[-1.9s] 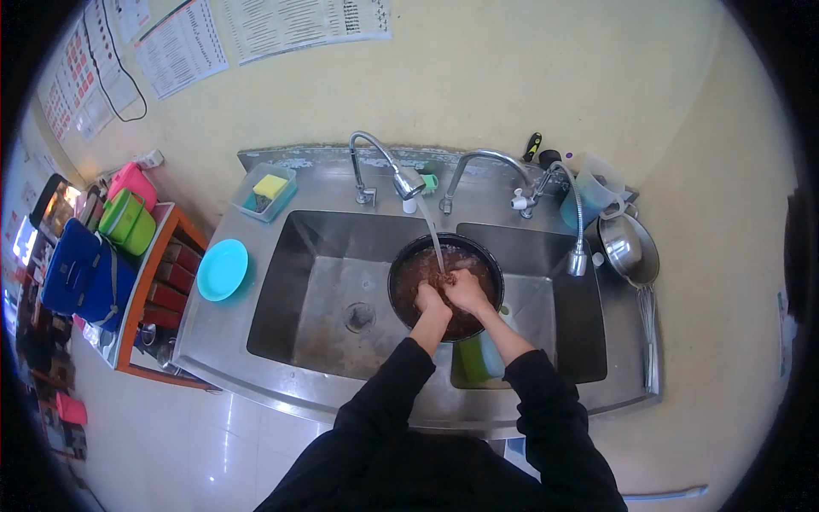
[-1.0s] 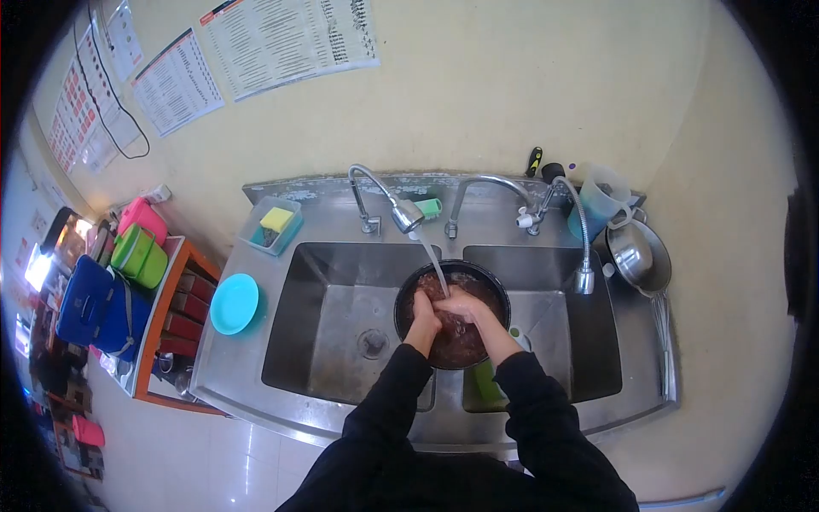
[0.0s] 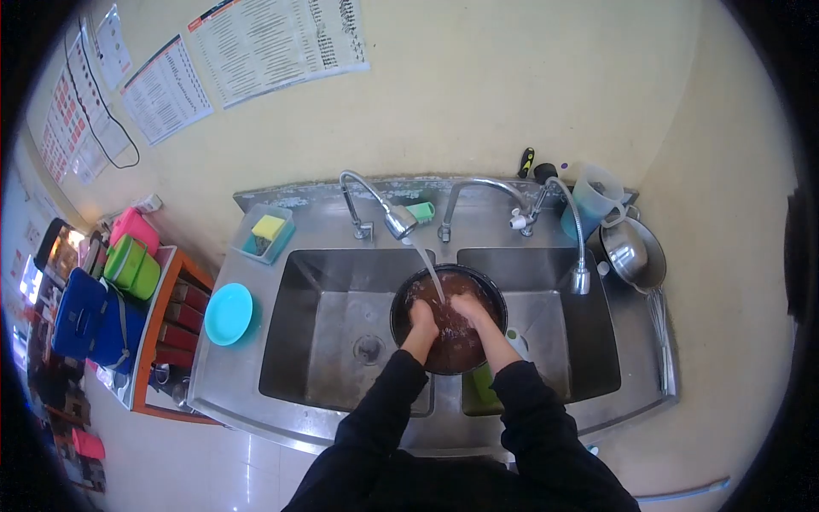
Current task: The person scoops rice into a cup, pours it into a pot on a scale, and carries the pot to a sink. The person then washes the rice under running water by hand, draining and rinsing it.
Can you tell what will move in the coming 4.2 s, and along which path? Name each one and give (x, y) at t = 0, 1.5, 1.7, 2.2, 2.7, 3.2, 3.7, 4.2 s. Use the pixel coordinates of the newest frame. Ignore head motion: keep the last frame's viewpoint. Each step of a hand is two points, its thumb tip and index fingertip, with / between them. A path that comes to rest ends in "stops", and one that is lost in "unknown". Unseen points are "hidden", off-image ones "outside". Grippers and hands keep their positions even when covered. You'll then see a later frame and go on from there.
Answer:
left hand: (419, 292)/(430, 288) (435, 330)/(433, 320) (445, 327)/(449, 314) (442, 313)/(432, 310) (438, 355)/(440, 342) (436, 337)/(434, 335) (445, 332)/(449, 325) (437, 298)/(430, 303)
right hand: (449, 299)/(449, 293) (466, 328)/(465, 320) (458, 323)/(456, 321) (449, 302)/(453, 304) (458, 357)/(454, 334) (461, 324)/(464, 314) (456, 325)/(452, 325) (453, 302)/(462, 305)

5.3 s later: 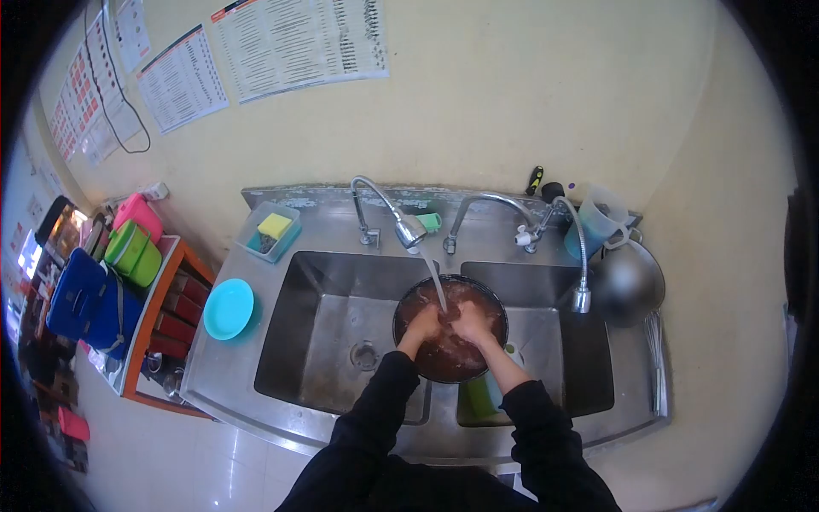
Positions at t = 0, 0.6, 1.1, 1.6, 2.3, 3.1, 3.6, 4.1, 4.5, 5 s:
black cooking pot: (450, 328) (450, 328) (450, 328) (450, 328) (450, 328) (450, 328) (450, 328) (450, 328) (454, 328) (466, 338)
flexible chrome spray faucet: (392, 209) (392, 209) (392, 209) (392, 209) (392, 209) (392, 209) (390, 205) (349, 232) (357, 239) (357, 239)
left hand: (441, 327)/(441, 314) (441, 352)/(441, 334) (430, 365)/(431, 357) (438, 354)/(435, 352) (442, 321)/(432, 323) (446, 314)/(441, 312) (431, 249)/(429, 241) (361, 288)/(354, 285) (388, 315)/(396, 314) (356, 362)/(356, 361)
right hand: (457, 321)/(456, 313) (467, 344)/(468, 324) (454, 364)/(455, 346) (459, 356)/(458, 350) (453, 318)/(463, 325) (464, 323)/(469, 319) (453, 334)/(464, 317) (499, 336)/(508, 324) (499, 337)/(502, 330) (506, 339)/(519, 326)

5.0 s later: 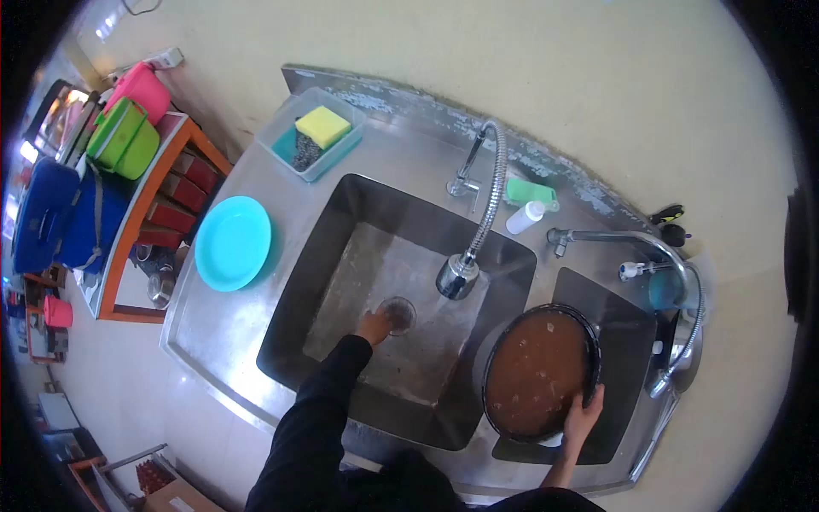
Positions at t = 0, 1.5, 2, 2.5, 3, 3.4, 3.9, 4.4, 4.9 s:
black cooking pot: (540, 372) (540, 378) (541, 371) (541, 388) (537, 417) (538, 428) (533, 428) (528, 431) (524, 432)
round metal drain strainer: (397, 315) (372, 301) (364, 289) stops
left hand: (385, 328)/(385, 326) (360, 316)/(359, 314) (415, 313)/(420, 316) (501, 342)/(518, 335) (467, 364)/(503, 346) (460, 374)/(496, 358) (442, 367)/(479, 351) (434, 366)/(472, 352) (426, 362)/(462, 351)
right hand: (581, 395)/(597, 383) (579, 392)/(594, 380) (580, 393)/(585, 379) (570, 422)/(577, 407) (567, 449)/(572, 437) (573, 453)/(577, 445) (572, 450)/(577, 449) stops

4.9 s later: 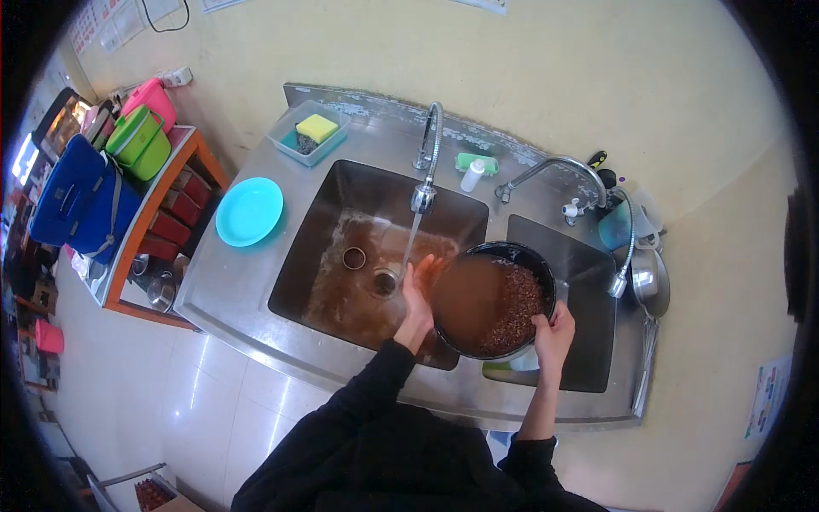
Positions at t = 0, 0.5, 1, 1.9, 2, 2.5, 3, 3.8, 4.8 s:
black cooking pot: (494, 300) (490, 299) (487, 298) (483, 298) (483, 298) (477, 298) (472, 296) (472, 298) (499, 304)
flexible chrome spray faucet: (433, 163) (433, 163) (433, 163) (433, 163) (433, 163) (433, 163) (433, 163) (433, 163) (488, 131)
left hand: (408, 264)/(434, 255) (404, 268)/(430, 260) (402, 270)/(429, 262) (401, 272)/(429, 264) (401, 272)/(429, 264) (395, 274)/(423, 266) (392, 275)/(420, 268) (391, 279)/(415, 272) (488, 115)/(499, 137)
right hand: (541, 318)/(547, 321) (538, 314)/(546, 319) (535, 310)/(545, 318) (530, 308)/(540, 316) (529, 308)/(539, 316) (523, 308)/(532, 316) (515, 307)/(523, 313) (513, 310)/(523, 317) (542, 331)/(546, 344)

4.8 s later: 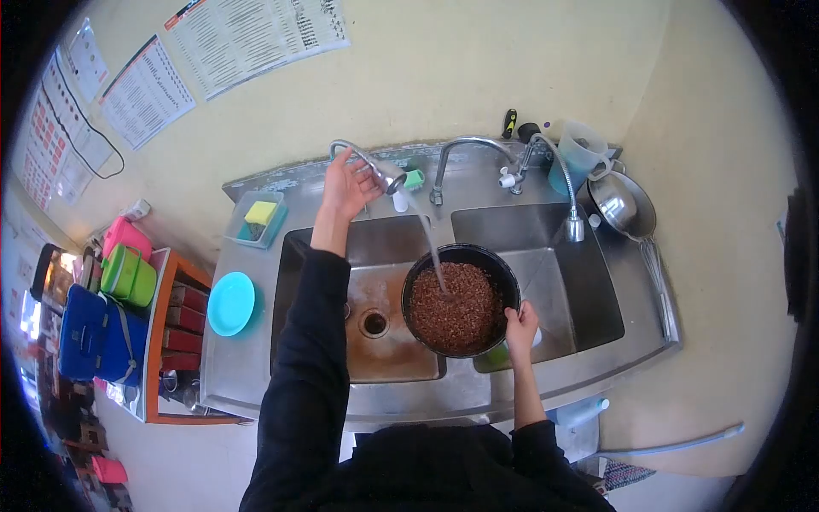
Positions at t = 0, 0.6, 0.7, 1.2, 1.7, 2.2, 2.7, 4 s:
left hand: (349, 148)/(372, 159) (378, 224)/(387, 221) (385, 252)/(390, 247) (432, 290)/(428, 287) (439, 274)/(454, 271) (426, 271)/(441, 265) (438, 284)/(435, 280) (423, 276)/(439, 268)
right hand: (509, 309)/(518, 319) (511, 301)/(519, 308) (519, 292)/(528, 293) (473, 277)/(474, 266) (459, 278)/(453, 275) (446, 268)/(449, 265) (459, 291)/(467, 272) (438, 283)/(437, 278)

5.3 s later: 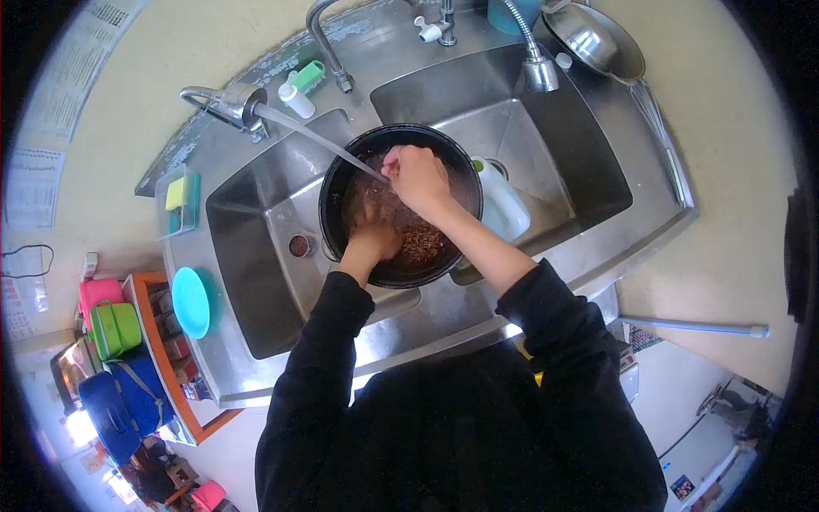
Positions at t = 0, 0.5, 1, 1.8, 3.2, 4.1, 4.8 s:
reddish-brown rice: (412, 236) (412, 236) (412, 236) (390, 193) (389, 198) (401, 198) (391, 184)
left hand: (394, 226)/(390, 207) (397, 225)/(386, 205) (398, 227)/(389, 208) (382, 203)/(377, 183) (378, 219)/(377, 172) (371, 220)/(357, 192) (381, 202)/(374, 200)
right hand: (392, 170)/(393, 166) (379, 150)/(388, 147) (377, 125)/(395, 137) (393, 191)/(383, 180) (395, 168)/(387, 175) (426, 182)/(419, 162) (394, 189)/(408, 177)

